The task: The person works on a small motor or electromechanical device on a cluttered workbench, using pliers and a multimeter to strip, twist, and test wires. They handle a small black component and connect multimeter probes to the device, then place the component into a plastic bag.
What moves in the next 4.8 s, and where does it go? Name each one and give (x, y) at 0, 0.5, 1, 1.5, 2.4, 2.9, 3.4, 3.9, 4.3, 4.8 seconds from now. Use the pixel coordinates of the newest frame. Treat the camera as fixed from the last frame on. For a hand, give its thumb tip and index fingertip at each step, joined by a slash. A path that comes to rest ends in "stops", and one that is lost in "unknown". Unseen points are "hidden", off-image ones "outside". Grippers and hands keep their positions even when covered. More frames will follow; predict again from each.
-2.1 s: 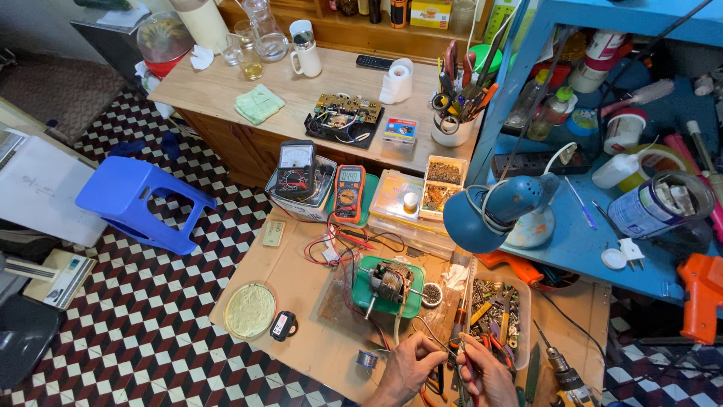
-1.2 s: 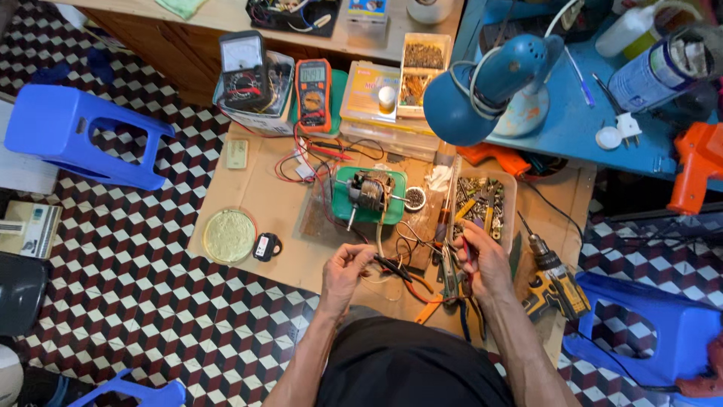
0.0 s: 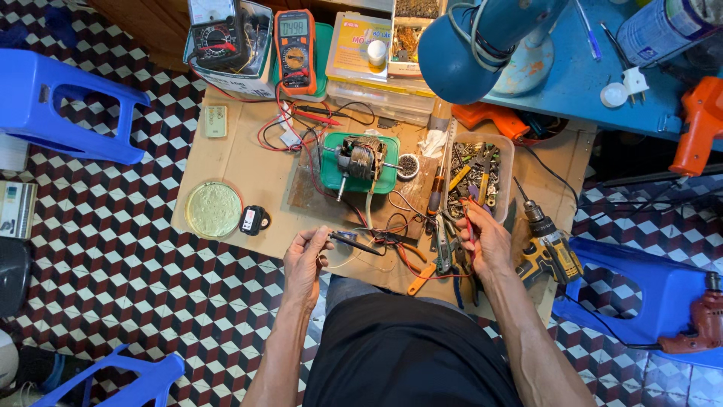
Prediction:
black multimeter probe: (355, 244) (359, 226) (351, 214) (328, 214) (370, 249) (368, 237) (358, 224) (331, 216) (313, 206) (296, 202)
red multimeter probe: (470, 226) (486, 211) (491, 208) (487, 210) (485, 204) (494, 200) (508, 195) (502, 194) (502, 193) (480, 190)
white motor lead wire: (345, 259) (350, 239) (351, 227) (337, 234) (379, 226) (379, 219) (373, 216) (361, 216) (360, 211) (350, 209)
left hand: (322, 232)/(322, 231) (324, 214)/(324, 212) (317, 203)/(317, 202) (290, 205)/(296, 208) (357, 228)/(357, 229) (353, 217)/(353, 217) (337, 209)/(335, 208) (298, 206)/(295, 203) (275, 197)/(272, 195) (256, 195)/(255, 194)
right hand: (471, 212)/(469, 203) (489, 195)/(486, 186) (492, 191)/(490, 182) (490, 191)/(484, 183) (490, 186)/(483, 174) (502, 183)/(495, 171) (516, 180)/(511, 167) (508, 177)/(503, 165) (507, 177)/(500, 164) (482, 170)/(474, 160)

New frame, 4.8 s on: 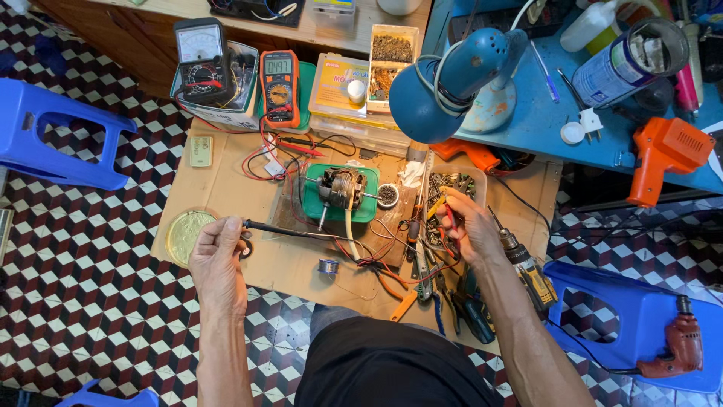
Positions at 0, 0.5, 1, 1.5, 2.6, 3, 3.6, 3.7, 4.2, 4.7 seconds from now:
black multimeter probe: (273, 230) (303, 246) (305, 256) (311, 267) (376, 275) (376, 273) (368, 274) (367, 274) (364, 276) (361, 259)
red multimeter probe: (451, 217) (455, 231) (450, 266) hidden hidden hidden (401, 269) (402, 270) (404, 271) (410, 263)
white motor lead wire: (325, 236) (330, 247) (324, 249) (326, 254) (379, 245) (378, 236) (368, 233) (368, 233) (365, 233) (371, 235)
gray-brown motor lead wire: (391, 233) (388, 232) (385, 226) (361, 225) (383, 222) stops
left hand: (234, 223)/(233, 222) (274, 236)/(273, 234) (279, 244)/(279, 245) (287, 254)/(289, 255) (371, 248)/(371, 248) (375, 245)/(373, 248) (376, 253)/(372, 255) (376, 256)/(372, 256) (379, 258)/(374, 256) (364, 235)/(357, 237)
right hand: (451, 198)/(445, 188) (454, 211)/(448, 203) (449, 256)/(446, 250) (362, 235)/(365, 231) (391, 260)/(387, 259) (402, 249)/(401, 241) (395, 246)/(385, 238) (395, 247)/(386, 238) (396, 246)/(386, 237) (402, 241)/(393, 231)

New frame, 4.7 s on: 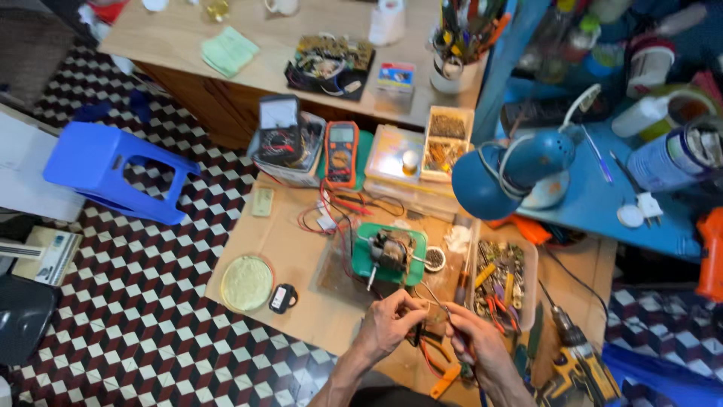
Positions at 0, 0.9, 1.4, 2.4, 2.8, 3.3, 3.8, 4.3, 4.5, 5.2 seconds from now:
black multimeter probe: (417, 333) (421, 331) (423, 334) (392, 332) (385, 340) (378, 344) (386, 341) (410, 331) (421, 347) (407, 333)
red multimeter probe: (463, 341) (468, 336) (470, 334) (447, 353) (446, 353) (439, 352) (442, 337) (460, 323) (470, 329) (460, 344)
white motor lead wire: (428, 310) (432, 303) (435, 306) (399, 320) (398, 329) (391, 332) (397, 333) (399, 318) (411, 338) (404, 336)
gray-brown motor lead wire: (433, 294) (436, 305) (440, 298) (426, 307) (423, 301) (419, 301) (416, 314) (427, 313) (435, 318) (435, 304)
left hand: (422, 310)/(414, 310) (418, 305)/(410, 308) (421, 307)/(413, 312) (400, 310)/(393, 308) (393, 313)/(387, 309) (386, 313)/(380, 312) (385, 310)/(378, 308) (398, 306)/(395, 307) (407, 318)/(403, 318) (392, 307)/(387, 309)
right hand: (456, 317)/(445, 304) (463, 316)/(455, 304) (465, 315)/(456, 301) (456, 345)/(454, 327) (456, 345)/(457, 326) (449, 341)/(452, 324) (451, 318)/(451, 299) (465, 307)/(455, 288) (475, 313)/(466, 295) (459, 322)/(448, 306)

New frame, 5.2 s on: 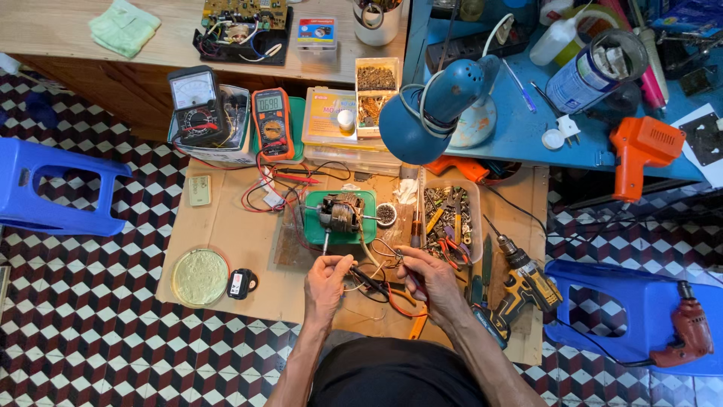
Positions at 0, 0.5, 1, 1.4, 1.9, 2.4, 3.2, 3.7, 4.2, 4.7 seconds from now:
black multimeter probe: (366, 279) (394, 275) (414, 282) (423, 280) (435, 277) (411, 264) (400, 265) (396, 267) (391, 262) (391, 262)
red multimeter probe: (415, 278) (408, 285) (424, 295) (434, 301) (448, 309) (422, 280) (412, 281) (409, 282) (405, 274) (405, 275)
white motor lead wire: (364, 283) (379, 268) (375, 268) hidden hidden hidden hidden hidden hidden hidden
left hand: (348, 259)/(345, 262) (372, 249)/(371, 247) (358, 242)/(361, 247) (447, 263)/(432, 239) (425, 250)/(422, 244) (397, 252)/(391, 243) (389, 252)/(392, 245) (389, 251)/(390, 246) (380, 245)/(378, 243) (379, 247)/(376, 248)
right hand: (411, 259)/(401, 247) (402, 265)/(392, 255) (411, 271)/(402, 262) (408, 295)/(393, 289) (431, 276)/(418, 267) (412, 254)/(402, 251) (403, 259)/(392, 253) (402, 263)/(389, 258) (397, 256)/(386, 255) (396, 259)/(387, 256)

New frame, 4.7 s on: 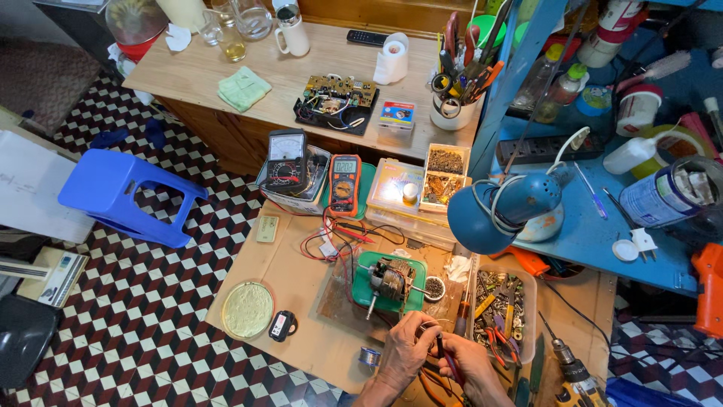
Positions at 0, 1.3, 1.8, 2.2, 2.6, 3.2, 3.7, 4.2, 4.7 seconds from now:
black multimeter probe: (439, 345) (442, 344) (451, 348) (473, 360) (501, 376) (431, 396) stops
red multimeter probe: (451, 363) (453, 364) (460, 373) (480, 387) (496, 398) (457, 397) stops
white motor lead wire: hidden hidden hidden (413, 330) (396, 317) (408, 328) (399, 337) (393, 339) (436, 382)
left hand: (435, 327)/(431, 326) (441, 325)/(435, 326) (432, 324)/(439, 309) (399, 315)/(404, 305) (379, 306)/(383, 298) (389, 331)/(394, 329) (372, 339)/(381, 338) (364, 332)/(375, 327) (421, 406)/(421, 403)
right hand: (444, 342)/(434, 336) (450, 344)/(440, 333) (451, 341)/(444, 344) (476, 346)/(466, 342) (501, 353)/(489, 345) (454, 341)/(451, 345) (451, 314)/(445, 324) (477, 337)/(473, 344) (473, 332)/(465, 337)

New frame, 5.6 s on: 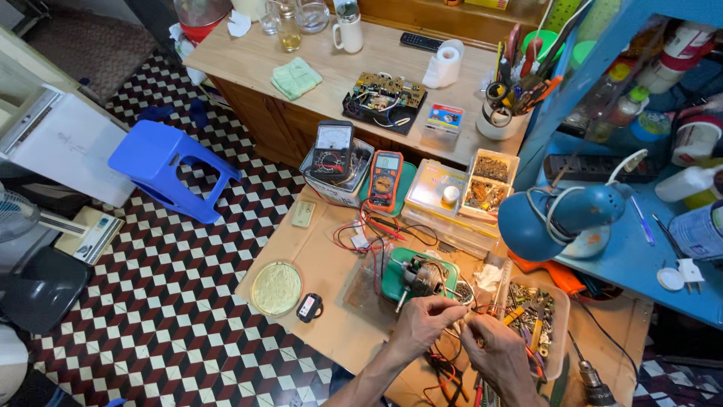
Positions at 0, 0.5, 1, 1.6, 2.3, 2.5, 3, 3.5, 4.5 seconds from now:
small black capacitor: hidden hidden hidden (467, 253) (490, 295) (498, 314) (487, 319) (457, 345) (431, 355)
white motor lead wire: (454, 317) (477, 306) (471, 335) (468, 318) (436, 307) stops
gray-brown motor lead wire: (454, 294) (456, 323) (460, 339) (467, 315) (498, 343) (498, 343) (498, 343) (486, 330) (475, 325)
left hand: (460, 310)/(461, 309) (364, 155)/(365, 149) (379, 150)/(378, 152) (461, 257)/(465, 242) (489, 300)/(480, 285) (494, 317)/(493, 301) (487, 322)/(479, 306) (479, 355)/(473, 355) (449, 337)/(449, 344)
right hand: (463, 328)/(470, 326) (478, 322)/(482, 317) (496, 359)/(497, 358) (507, 317)/(495, 313) (538, 342)/(543, 333) (518, 322)/(521, 308) (533, 331)/(518, 328) (501, 330)/(488, 331) (485, 354)/(472, 350)

